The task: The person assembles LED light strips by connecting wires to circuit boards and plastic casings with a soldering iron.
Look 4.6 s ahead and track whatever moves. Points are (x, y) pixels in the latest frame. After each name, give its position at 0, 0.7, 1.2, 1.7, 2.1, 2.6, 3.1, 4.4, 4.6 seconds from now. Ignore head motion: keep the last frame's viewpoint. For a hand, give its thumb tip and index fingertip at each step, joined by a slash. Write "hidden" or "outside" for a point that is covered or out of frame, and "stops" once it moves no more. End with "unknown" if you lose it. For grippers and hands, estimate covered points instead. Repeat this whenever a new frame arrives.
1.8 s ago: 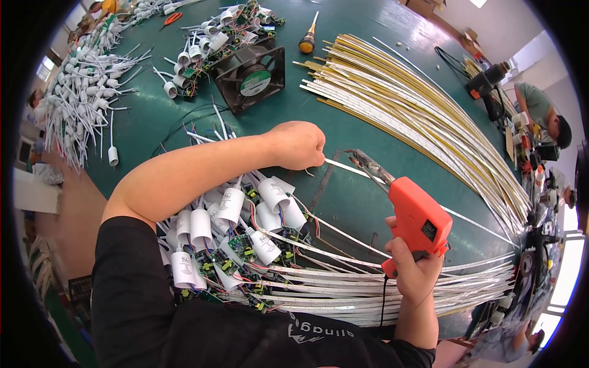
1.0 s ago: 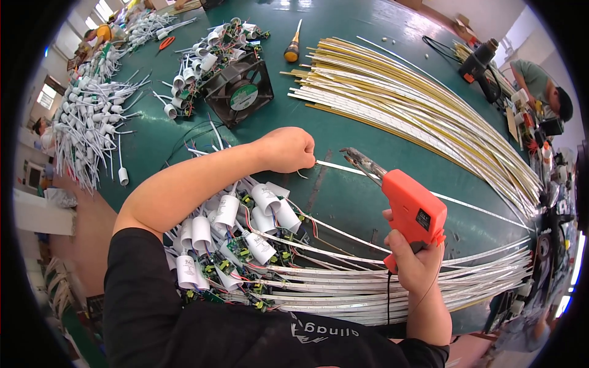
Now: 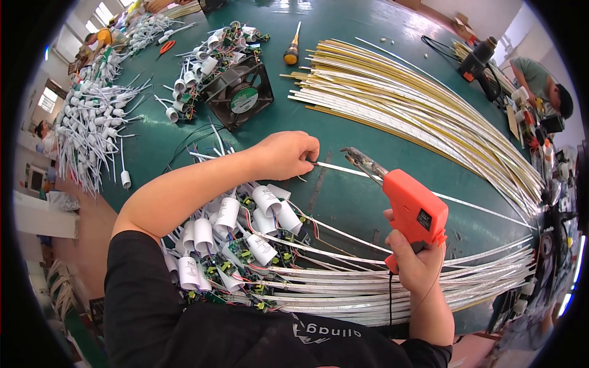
orange soldering gun: (414, 207) (392, 198) (385, 197) (387, 196) (385, 199) (399, 199) (388, 198) (409, 203) (408, 205)
right hand: (391, 235)/(403, 204) (376, 226)/(379, 208) (368, 224)/(374, 207) (369, 225)/(376, 210) (368, 225)/(377, 208) (381, 225)/(387, 204) (370, 225)/(376, 215) (389, 231)/(400, 203) (389, 231)/(399, 204)

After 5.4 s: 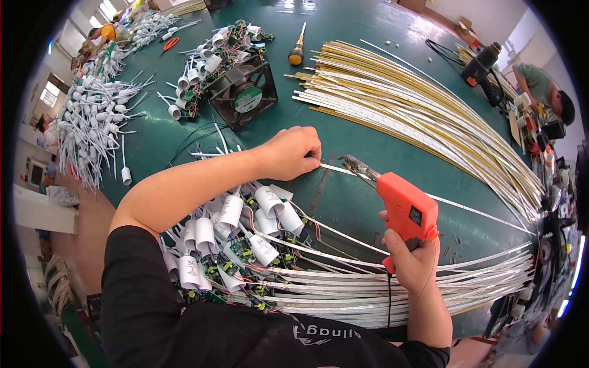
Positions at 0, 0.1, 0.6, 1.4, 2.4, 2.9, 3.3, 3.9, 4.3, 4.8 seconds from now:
orange soldering gun: (407, 207) (407, 207) (406, 207) (392, 199) (401, 205) (413, 205) (414, 206) (414, 207) (414, 206) (402, 205)
right hand: (387, 233)/(396, 208) (387, 232)/(395, 208) (387, 233)/(397, 207) (373, 227)/(380, 207) (382, 232)/(386, 210) (393, 231)/(399, 206) (393, 232)/(401, 207) (393, 233)/(402, 205) (392, 232)/(400, 204) (383, 231)/(390, 207)

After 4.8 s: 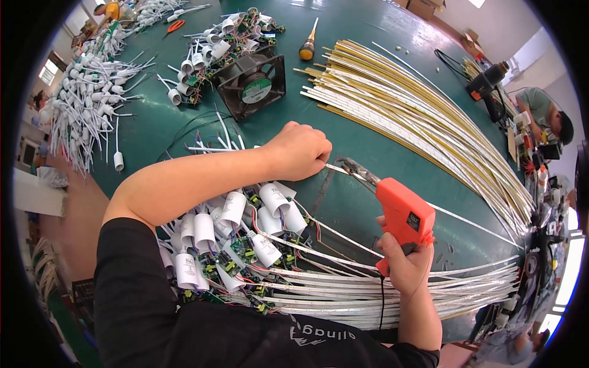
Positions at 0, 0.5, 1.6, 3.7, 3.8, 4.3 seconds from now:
orange soldering gun: (405, 213) (393, 209) (421, 216) (476, 253) (485, 259) (523, 306)
white LED strip: (449, 213) (449, 213) (456, 217) (468, 234) (470, 243) (398, 256)
left hand: (320, 163)/(317, 163) (317, 164)/(316, 164) (318, 165)/(317, 163) (306, 177)/(323, 174) (309, 193)/(320, 189) (260, 209)/(271, 207)
right hand: (385, 236)/(393, 213) (373, 234)/(380, 223) (399, 239)/(407, 213) (453, 272)/(468, 245) (463, 277)/(478, 248) (510, 310)/(522, 286)

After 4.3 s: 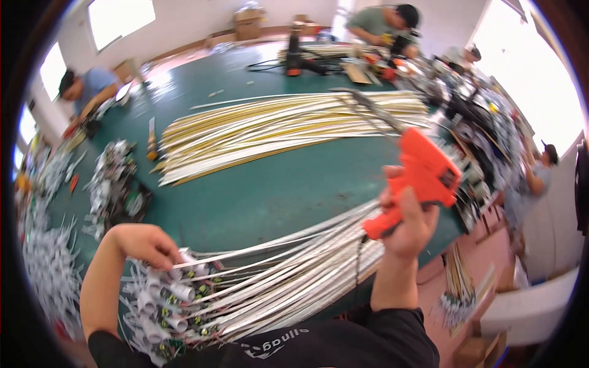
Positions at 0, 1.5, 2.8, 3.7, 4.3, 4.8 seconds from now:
orange soldering gun: (428, 170) (401, 162) (400, 161) (400, 162) (402, 161) (404, 160)
white LED strip: hidden hidden (323, 127) (297, 181) (295, 180) (300, 173)
left hand: (169, 269)/(179, 266) (222, 150)/(223, 148) (233, 139)/(229, 136) (183, 225)/(183, 227) (187, 226)/(186, 223) (205, 214)/(204, 214)
right hand: (409, 188)/(409, 160) (386, 181)/(388, 158) (384, 180)/(385, 158) (385, 182)/(386, 157) (389, 178)/(388, 158) (390, 177)/(389, 158)

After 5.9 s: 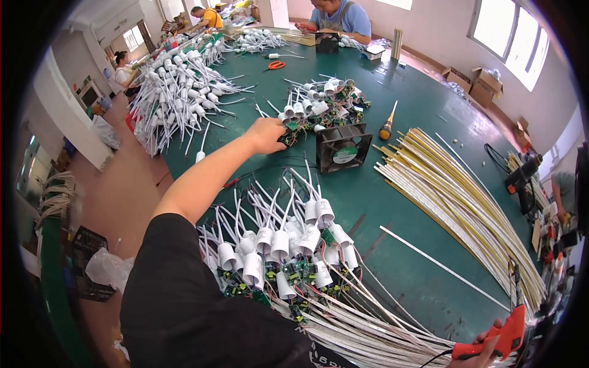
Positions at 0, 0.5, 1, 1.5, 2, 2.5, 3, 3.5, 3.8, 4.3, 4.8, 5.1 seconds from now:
orange soldering gun: (511, 332) (509, 330) (491, 286) (468, 272) (483, 278) (477, 275) (483, 275) (483, 277) (484, 282) (500, 292) (445, 278) (428, 271)
circuit board with white cap: (278, 135) (268, 148) (423, 231) (438, 271) (404, 267) (401, 274) (411, 272) (415, 274) (438, 235) (338, 209) (366, 232) (369, 235)
left hand: (280, 147)/(280, 138) (279, 146)/(275, 140) (423, 254)/(422, 231) (435, 285)/(445, 257) (440, 271)/(440, 265) (431, 280)/(432, 272) (441, 266)/(438, 264) (440, 274)/(436, 272) (437, 254)/(431, 248) (377, 220)/(373, 219) (368, 222)/(364, 222) (371, 223)/(366, 223)
right hand: (497, 336)/(509, 322) (497, 335)/(509, 319) (462, 293)/(469, 280) (438, 279)/(473, 267) (452, 283)/(468, 274) (445, 281)/(460, 271) (450, 280)/(465, 269) (447, 283)/(460, 272) (449, 286)/(465, 274) (462, 306)/(486, 280) (422, 296)/(429, 281) (408, 288)/(415, 277)

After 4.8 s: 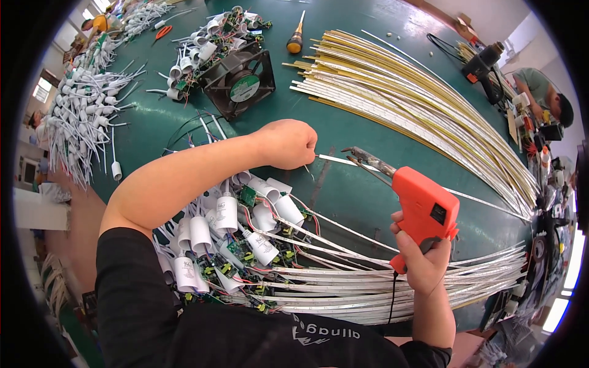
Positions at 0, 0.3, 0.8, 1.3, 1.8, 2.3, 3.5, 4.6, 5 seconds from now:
orange soldering gun: (425, 205) (400, 200) (390, 199) (389, 200) (388, 200) (416, 201) stops
circuit board with white cap: (307, 169) (313, 171) (314, 171) (313, 171) (313, 171) (311, 170) (303, 159) (267, 163) (303, 161)
left hand: (306, 157)/(302, 158) (310, 157)/(305, 158) (310, 158)/(306, 158) (310, 160)/(305, 159) (311, 160)/(306, 159) (310, 160)/(306, 158) (306, 176)/(309, 173) (311, 159)/(308, 160) (308, 175)/(309, 171)
right hand: (401, 235)/(405, 213) (381, 229)/(385, 210) (372, 229)/(379, 208) (372, 230)/(379, 213) (371, 232)/(381, 212) (392, 232)/(405, 200) (396, 235)/(406, 202) stops

